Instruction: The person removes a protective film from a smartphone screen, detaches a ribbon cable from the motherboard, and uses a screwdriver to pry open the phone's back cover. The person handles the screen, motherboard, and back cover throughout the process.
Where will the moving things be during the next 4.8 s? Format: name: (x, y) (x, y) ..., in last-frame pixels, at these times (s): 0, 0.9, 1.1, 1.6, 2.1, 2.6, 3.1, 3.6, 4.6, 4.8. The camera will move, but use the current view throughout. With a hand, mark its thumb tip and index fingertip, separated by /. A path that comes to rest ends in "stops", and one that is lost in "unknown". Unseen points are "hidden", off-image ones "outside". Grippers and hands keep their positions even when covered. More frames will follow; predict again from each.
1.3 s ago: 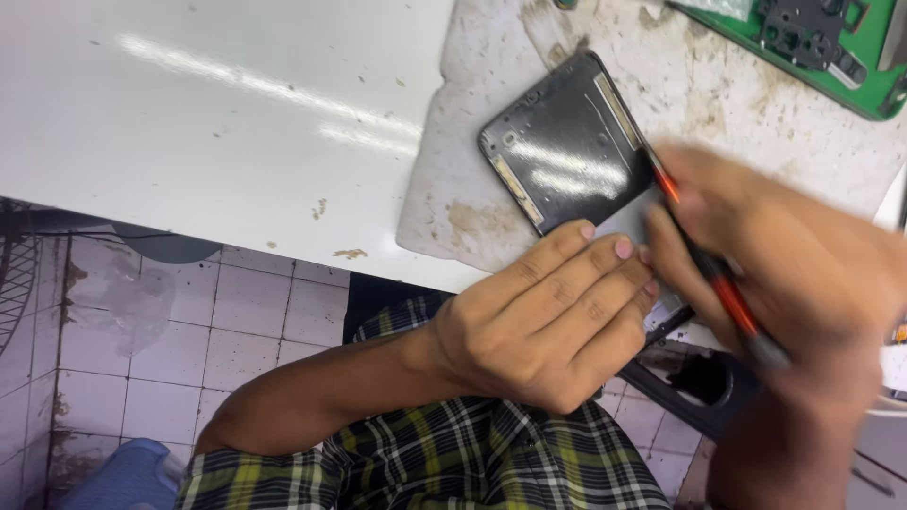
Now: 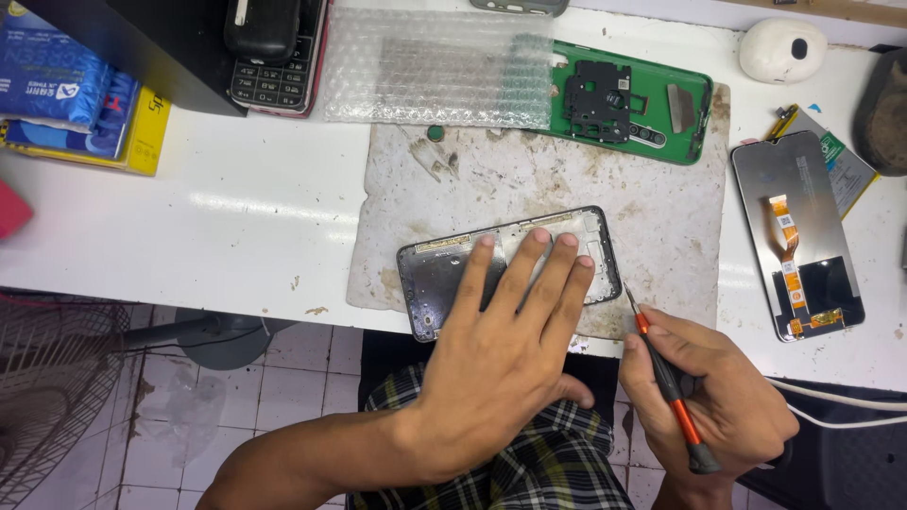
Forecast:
orange and black screwdriver: (667, 382) (654, 379) (656, 383) (651, 386) (650, 384) (652, 383) (641, 353) (650, 319) (664, 356) (651, 342)
left hand: (584, 379)/(579, 253) (572, 308)/(588, 257) (571, 311)/(587, 260) (577, 307)/(590, 262) (577, 309)/(590, 259) (581, 306)/(591, 260) (577, 310)/(590, 259) (578, 309)/(591, 259) (586, 308)/(594, 259) (587, 307)/(596, 259)
right hand: (637, 323)/(660, 325) (629, 314)/(651, 341) (632, 318)/(657, 350) (629, 319)/(652, 350) (632, 319)/(649, 346) (632, 319)/(651, 346) (626, 304)/(643, 325) (624, 288)/(647, 298) (637, 294)/(661, 327) (625, 291)/(647, 311)

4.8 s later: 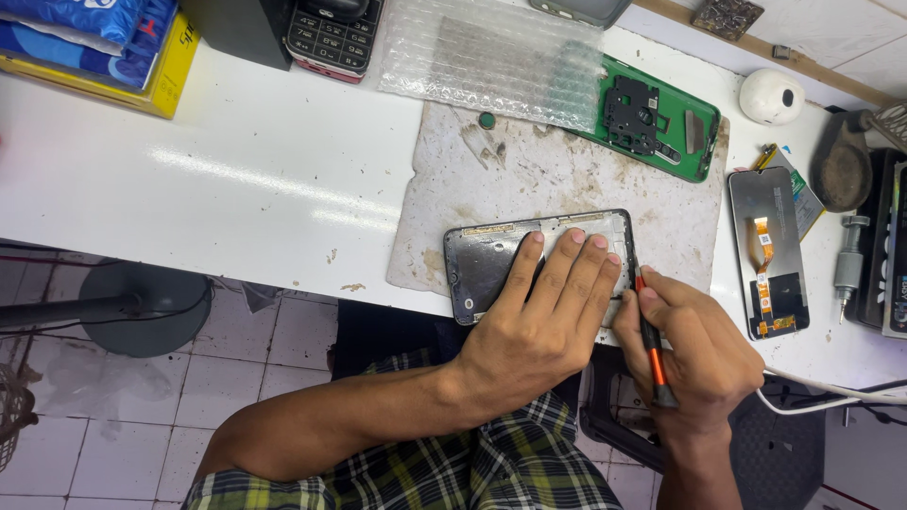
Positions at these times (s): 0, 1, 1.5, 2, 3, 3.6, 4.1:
orange and black screwdriver: (651, 336) (661, 338) (654, 334) (654, 337) (661, 334) (664, 301) (691, 270)
right hand: (630, 290)/(649, 309) (643, 289)/(659, 306) (637, 281)/(653, 298) (636, 271)/(653, 287) (640, 271)/(656, 282) (640, 258)/(661, 273) (648, 245)/(672, 252)

